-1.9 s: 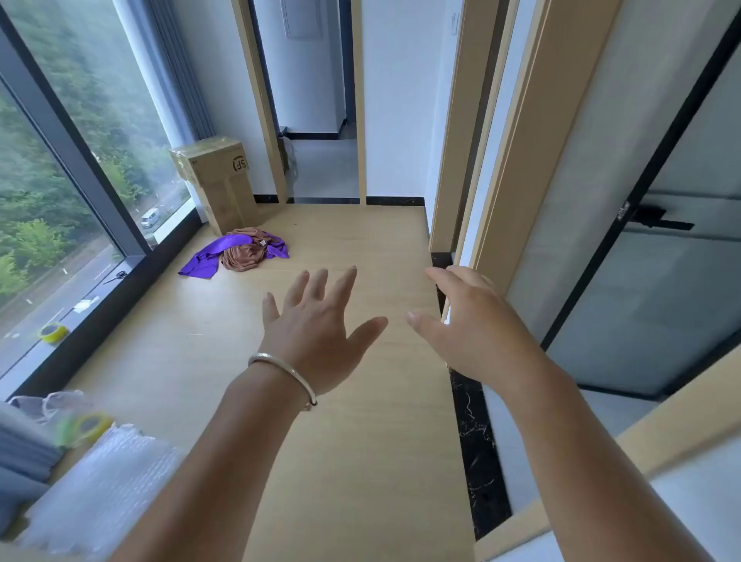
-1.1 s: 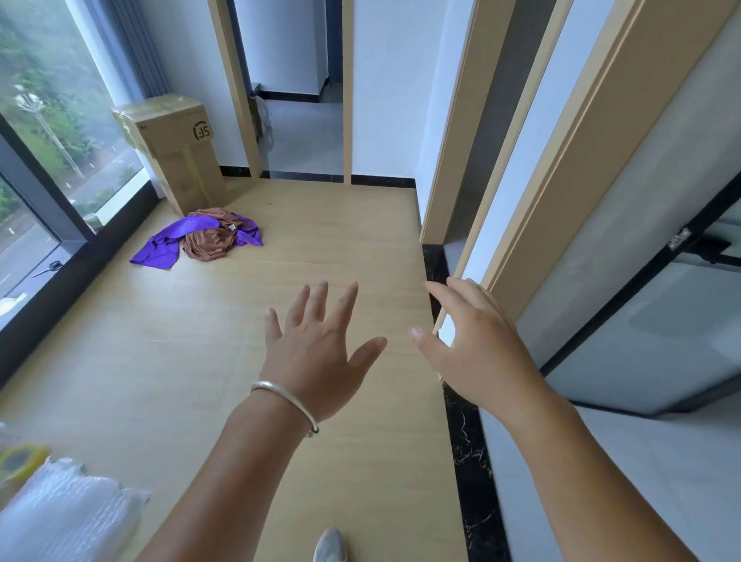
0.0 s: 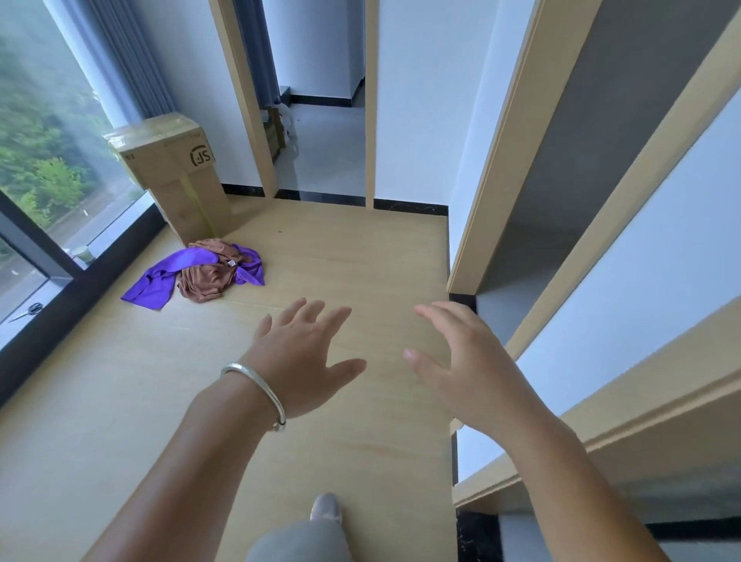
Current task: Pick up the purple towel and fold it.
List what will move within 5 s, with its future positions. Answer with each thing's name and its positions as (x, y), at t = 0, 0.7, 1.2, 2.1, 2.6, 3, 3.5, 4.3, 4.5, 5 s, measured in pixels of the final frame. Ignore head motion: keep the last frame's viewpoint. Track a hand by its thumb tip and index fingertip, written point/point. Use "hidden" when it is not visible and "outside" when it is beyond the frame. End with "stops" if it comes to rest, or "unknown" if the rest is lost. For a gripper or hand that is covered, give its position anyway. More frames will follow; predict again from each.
left hand: (364, 355)/(349, 298) (354, 164)/(341, 136) (398, 98)/(381, 72) (389, 61)/(375, 46) (325, 55)/(304, 48) (270, 62)/(245, 56) (230, 89)/(204, 89) (191, 174)/(174, 178) (201, 204)/(187, 210) (219, 254)/(210, 257)
right hand: (406, 348)/(412, 302) (381, 166)/(388, 145) (416, 108)/(426, 87) (401, 62)/(403, 49) (336, 58)/(332, 48) (279, 54)/(268, 46) (235, 79)/(219, 74) (194, 159)/(178, 159) (201, 194)/(186, 195) (207, 248)/(198, 251)

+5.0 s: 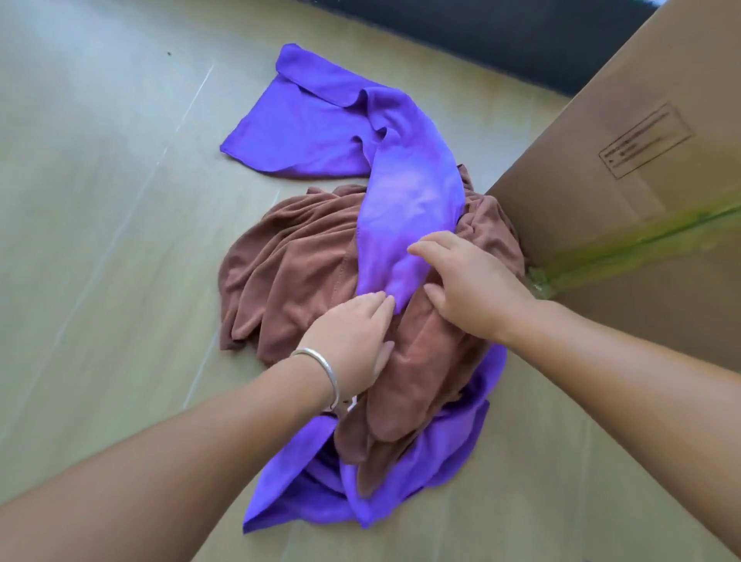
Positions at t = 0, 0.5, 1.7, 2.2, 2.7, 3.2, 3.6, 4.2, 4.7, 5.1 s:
purple towel: (382, 151) (380, 149) hidden hidden hidden hidden hidden outside outside outside
left hand: (393, 340)/(392, 296) (384, 240)/(370, 248) unknown
right hand: (429, 284)/(410, 246) (425, 277)/(419, 223) unknown

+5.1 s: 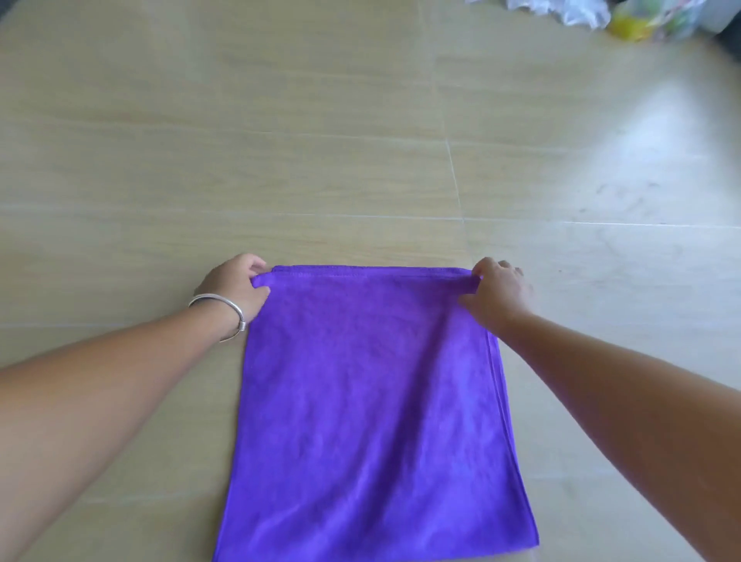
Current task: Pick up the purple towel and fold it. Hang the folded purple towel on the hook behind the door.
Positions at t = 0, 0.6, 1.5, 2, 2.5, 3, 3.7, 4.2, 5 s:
purple towel: (373, 406) (374, 335) (369, 321) (366, 396) hidden hidden hidden hidden hidden
left hand: (264, 288)/(264, 268) (328, 363)/(323, 313) (270, 417)/(289, 392) (99, 469)/(168, 377) unknown
right hand: (464, 299)/(474, 280) (405, 365)/(406, 319) (457, 430)/(442, 397) (612, 428)/(565, 350) unknown

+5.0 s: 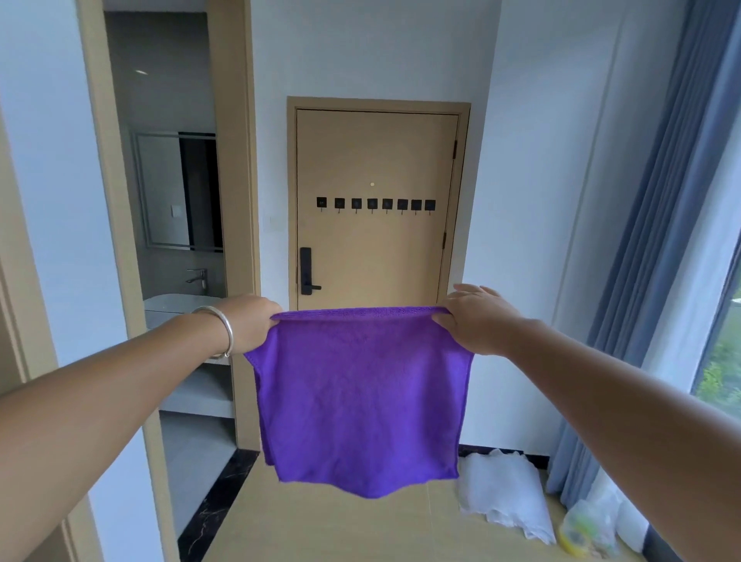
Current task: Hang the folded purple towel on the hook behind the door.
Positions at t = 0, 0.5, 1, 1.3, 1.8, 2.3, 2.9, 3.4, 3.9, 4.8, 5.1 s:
purple towel: (364, 396) (361, 362) (377, 305) (369, 298) (341, 279) (323, 272) (316, 255) (317, 238) (319, 230) stops
left hand: (272, 310)/(266, 332) (298, 290)/(293, 305) (326, 261)/(322, 271) (326, 261)/(322, 269) (304, 248)/(302, 254) (288, 244)/(293, 243) (286, 232)/(291, 229) (292, 222)/(297, 216) (305, 216)/(311, 214) (312, 218)/(316, 211) (312, 227)/(317, 219)
right hand: (433, 309)/(435, 314) (413, 289)/(415, 294) (414, 261)/(412, 262) (402, 260)/(401, 262) (367, 244)/(367, 248) (347, 242)/(348, 245) (336, 231)/(334, 233) (337, 220)/(337, 219) (339, 210)/(334, 211) (329, 219)/(327, 214) (327, 223)/(326, 217)

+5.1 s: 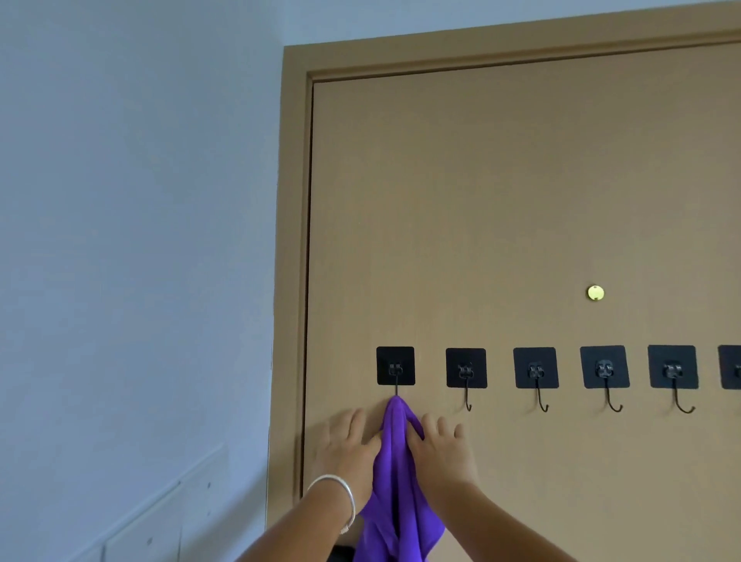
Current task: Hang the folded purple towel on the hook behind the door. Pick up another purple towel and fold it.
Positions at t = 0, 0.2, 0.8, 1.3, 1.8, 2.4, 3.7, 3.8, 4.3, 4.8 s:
purple towel: (397, 481) (394, 481) (400, 552) (400, 552) hidden hidden hidden hidden hidden hidden
left hand: (361, 467)/(379, 429) (352, 470)/(372, 429) (413, 499)/(435, 465) outside unknown
right hand: (423, 453)/(414, 421) (424, 469)/(412, 420) (523, 557)/(514, 492) outside unknown

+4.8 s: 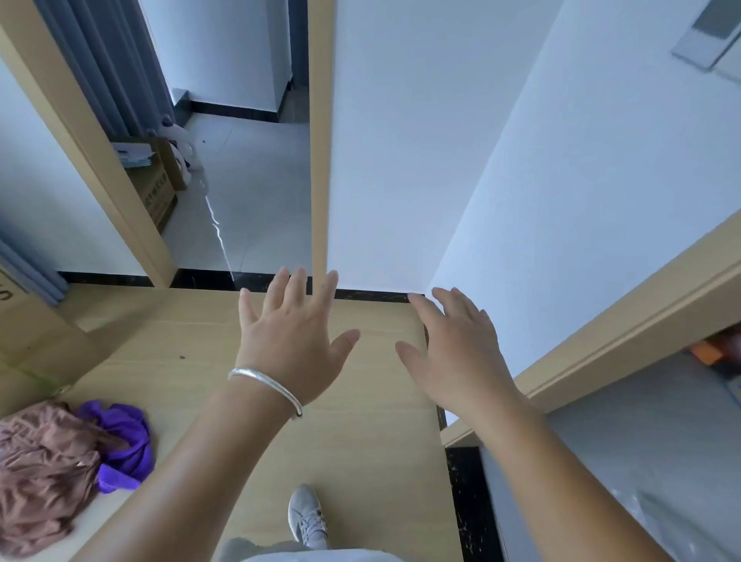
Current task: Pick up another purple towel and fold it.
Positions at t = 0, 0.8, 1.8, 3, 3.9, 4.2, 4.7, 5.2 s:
purple towel: (120, 473) (120, 473) (120, 473) (120, 473) (114, 475) (98, 473) (58, 490) outside
purple towel: (122, 426) (122, 426) (122, 426) (122, 426) (114, 416) (92, 412) (27, 423) outside
left hand: (356, 320)/(330, 263) (207, 168)/(148, 129) outside (134, 454)/(121, 456) (121, 479)/(109, 481) (92, 495)/(80, 495) outside outside
right hand: (400, 338)/(411, 290) (236, 176)/(221, 148) outside (132, 407)/(109, 417) (124, 405)/(116, 411) (90, 392)/(79, 401) outside outside

